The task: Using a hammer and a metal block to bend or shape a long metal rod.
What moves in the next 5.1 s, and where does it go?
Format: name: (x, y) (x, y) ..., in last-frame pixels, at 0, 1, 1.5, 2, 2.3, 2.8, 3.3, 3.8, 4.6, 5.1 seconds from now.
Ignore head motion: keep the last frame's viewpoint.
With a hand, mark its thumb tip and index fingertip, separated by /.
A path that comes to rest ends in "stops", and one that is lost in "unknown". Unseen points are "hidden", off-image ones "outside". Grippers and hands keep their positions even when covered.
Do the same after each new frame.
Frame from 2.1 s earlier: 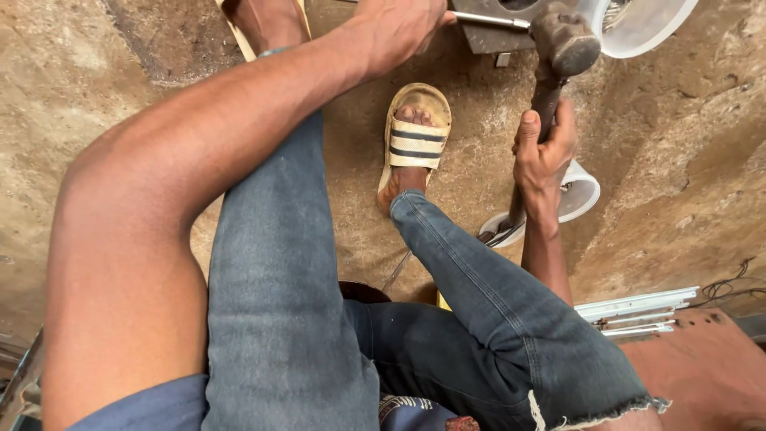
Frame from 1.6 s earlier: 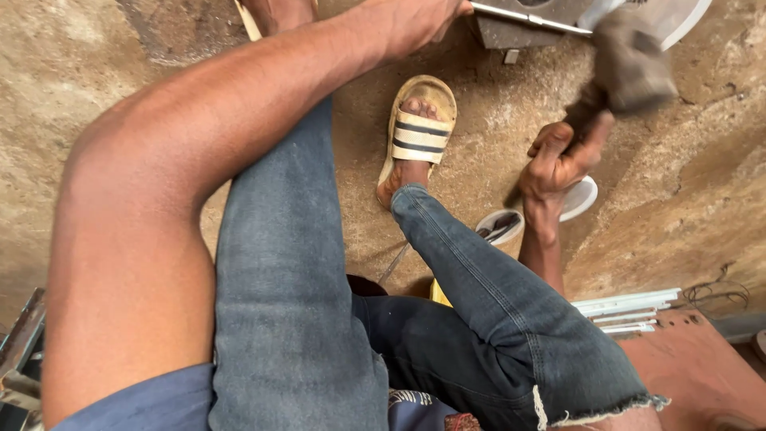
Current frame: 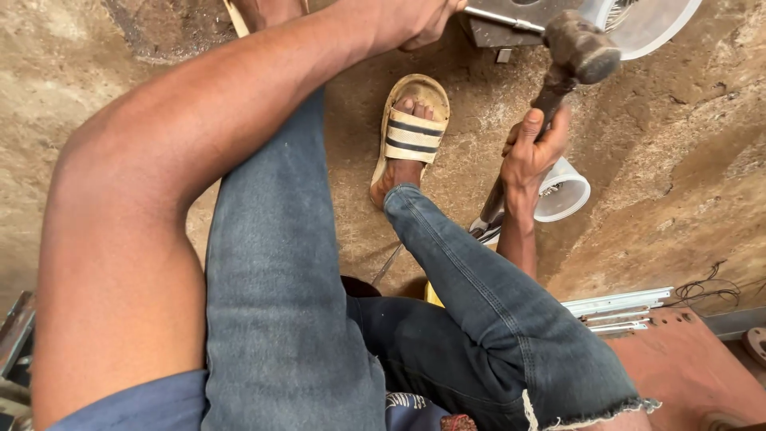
hammer: (551, 98) (533, 103) (536, 95) (572, 126) (543, 108) (530, 111) (534, 112) (530, 115) (545, 122) (530, 124)
long thin metal rod: (469, 11) (457, 19) (468, 19) (455, 24) (456, 25) (458, 24) (444, 19) (454, 36) (449, 39) (453, 43)
small folded metal sleeve: (523, 25) (515, 24) (516, 25) (509, 29) (510, 30) (515, 31) (511, 29) (511, 43) (508, 44) (515, 52)
left hand: outside/(455, 20) outside/(447, 0) (409, 10)/(452, 11) (448, 32)/(405, 28) (453, 28)/(413, 53) (437, 5)/(447, 25) (447, 30)/(426, 34) (454, 36)/(419, 49) (451, 38)/(418, 50) (454, 45)/(418, 51)
right hand: (537, 112)/(536, 105) (524, 108)/(523, 109) (526, 104)/(522, 105) (560, 133)/(571, 109) (533, 118)/(524, 116) (521, 123)/(515, 122) (526, 125)/(520, 122) (523, 127)/(518, 123) (532, 133)/(528, 123) (520, 129)/(512, 123)

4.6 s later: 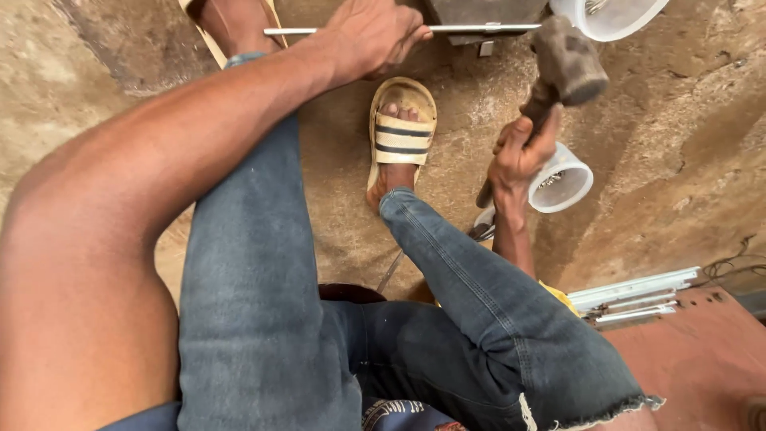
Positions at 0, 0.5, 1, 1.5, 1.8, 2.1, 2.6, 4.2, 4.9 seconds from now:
hammer: (541, 103) (527, 107) (506, 146) (471, 158) stops
long thin metal rod: (431, 29) (436, 33) (435, 35) (464, 70) (474, 75) (472, 83) (452, 57) (432, 42) (427, 34)
small folded metal sleeve: (492, 28) (500, 34) (510, 47) (524, 97) (516, 95) (523, 109) (648, 183) hidden hidden
left hand: (432, 28)/(402, 44) (436, 34)/(402, 44) (433, 45)/(395, 40) (443, 72)/(406, 62) (444, 72)/(410, 59) (442, 77)/(412, 64) (427, 54)/(389, 44) (402, 36)/(369, 26) (409, 31)/(375, 23)
right hand: (523, 117)/(520, 106) (511, 114)/(506, 108) (517, 152)/(495, 153) (508, 124)/(524, 84) (510, 106)/(519, 87) (500, 110)/(514, 97) (659, 189)/(647, 194) unknown

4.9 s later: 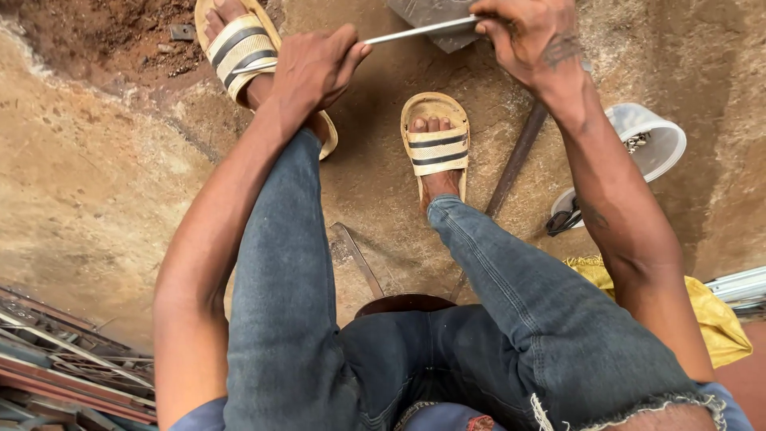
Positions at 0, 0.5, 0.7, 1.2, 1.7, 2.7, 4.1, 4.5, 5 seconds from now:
hammer: (529, 132) (529, 132) (529, 132) (541, 108) (535, 67) (515, 70) stops
long thin metal rod: (389, 37) (387, 32) (384, 27) (378, 26) (379, 25) (376, 29) (381, 27) (382, 25) (396, 20)
left hand: (368, 44)/(339, 51) (377, 36)/(353, 62) (376, 34)/(350, 56) (375, 33)/(343, 44) (379, 30)/(341, 46) (377, 33)/(344, 44) (377, 33)/(344, 44) (378, 33)/(347, 48) (375, 32)/(360, 39)
right hand: (482, 20)/(481, 16) (490, 19)/(503, 0) (517, 83)/(537, 87) (513, 142)/(523, 127) (518, 95)/(545, 53) (499, 97)/(528, 55) (505, 98)/(532, 50) (500, 101)/(526, 57) (515, 102)/(539, 60)

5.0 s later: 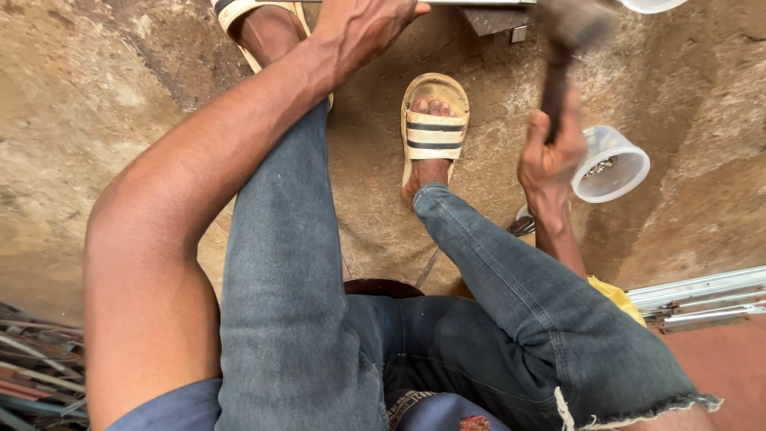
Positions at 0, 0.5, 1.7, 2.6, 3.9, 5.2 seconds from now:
hammer: (555, 84) (548, 88) (557, 90) (546, 88) (535, 141) (535, 141)
long thin metal rod: (431, 1) (421, 7) (420, 11) (416, 18) (429, 17) (391, 0)
small folded metal sleeve: (520, 6) (520, 9) (525, 13) (512, 27) hidden (591, 52)
left hand: (406, 6)/(388, 8) (421, 13)/(382, 15) (423, 12)/(380, 16) (422, 19)/(384, 14) (422, 16)/(384, 27) (392, 21)/(364, 9)
right hand: (542, 115)/(569, 82) (539, 111)/(568, 80) (543, 114)/(568, 85) (539, 114)/(563, 85) (513, 28)/(522, 12) (578, 66)/(584, 47)

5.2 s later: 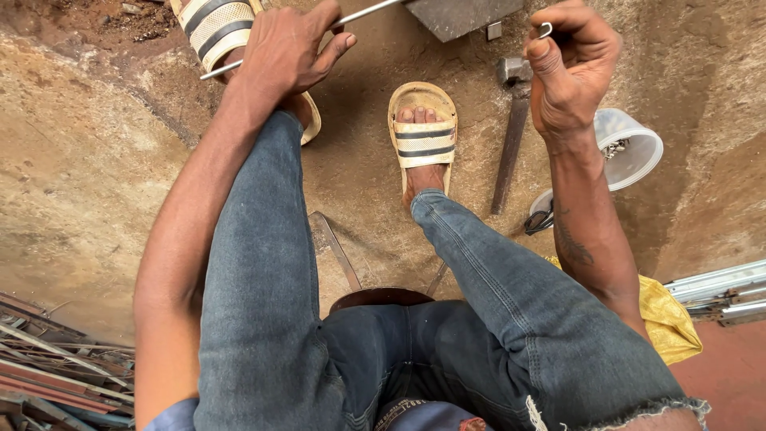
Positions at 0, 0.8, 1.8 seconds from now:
long thin metal rod: (349, 18) (365, 16) (411, 27)
small folded metal sleeve: (546, 30) (546, 29) (584, 14)
left hand: (353, 37)/(327, 32) (354, 24)/(330, 37) (364, 37)/(345, 32)
right hand: (533, 48)/(539, 26) (555, 36)/(545, 19) (578, 18)/outside

